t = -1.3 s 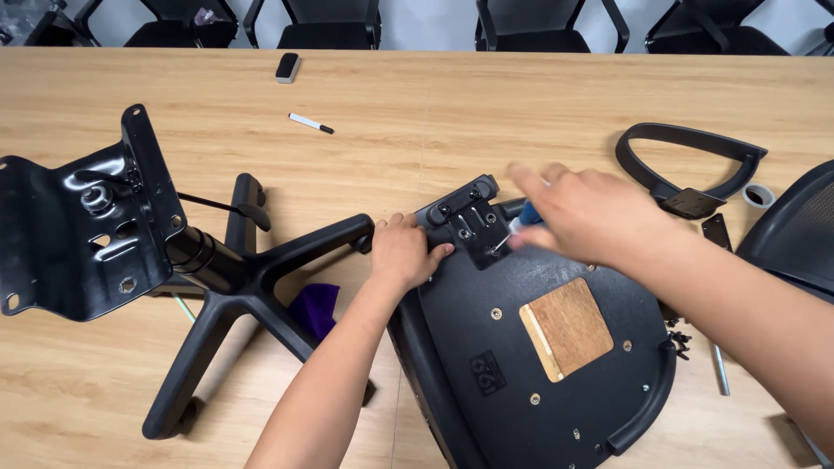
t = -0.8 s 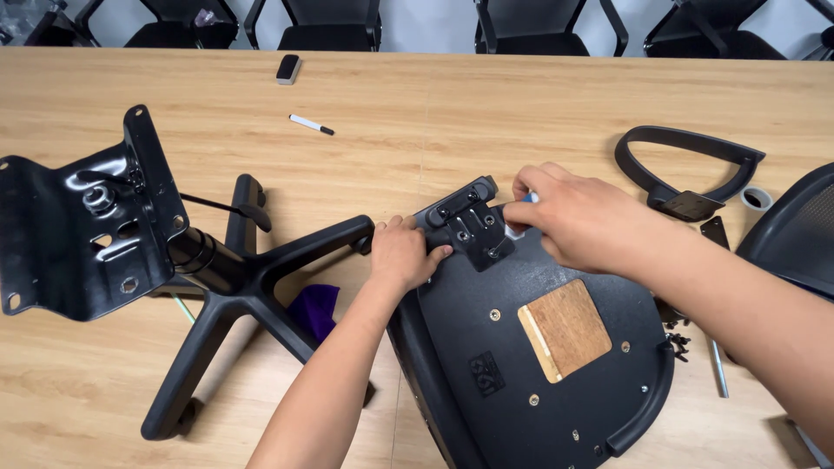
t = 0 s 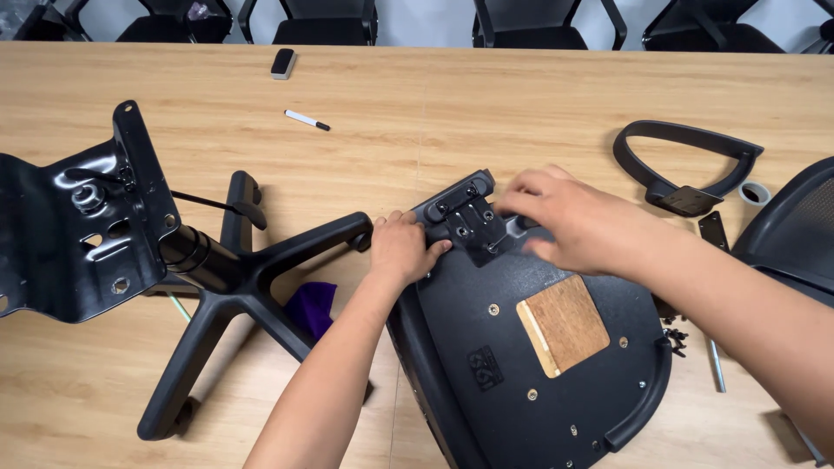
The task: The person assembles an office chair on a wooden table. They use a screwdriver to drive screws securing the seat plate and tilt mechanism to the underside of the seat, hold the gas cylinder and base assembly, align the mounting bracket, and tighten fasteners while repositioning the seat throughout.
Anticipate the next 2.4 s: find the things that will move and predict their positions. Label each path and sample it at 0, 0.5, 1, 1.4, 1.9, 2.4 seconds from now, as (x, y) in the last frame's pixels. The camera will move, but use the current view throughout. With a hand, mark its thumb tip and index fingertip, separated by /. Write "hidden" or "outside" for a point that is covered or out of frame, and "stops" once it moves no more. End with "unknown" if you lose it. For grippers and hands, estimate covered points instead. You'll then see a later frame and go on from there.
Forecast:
blue-handled screwdriver: (519, 225) (522, 230) (520, 230) (517, 240) (522, 243) (526, 253)
left hand: (450, 246)/(416, 241) (450, 248)/(416, 244) (448, 249)/(414, 244) (444, 250)/(411, 247) (445, 254)/(412, 252) (427, 268)/(402, 266)
right hand: (513, 251)/(495, 211) (518, 245)/(520, 232) (534, 253)/(525, 245) (513, 285)/(489, 222) (514, 260)/(531, 230) (517, 264)/(524, 243)

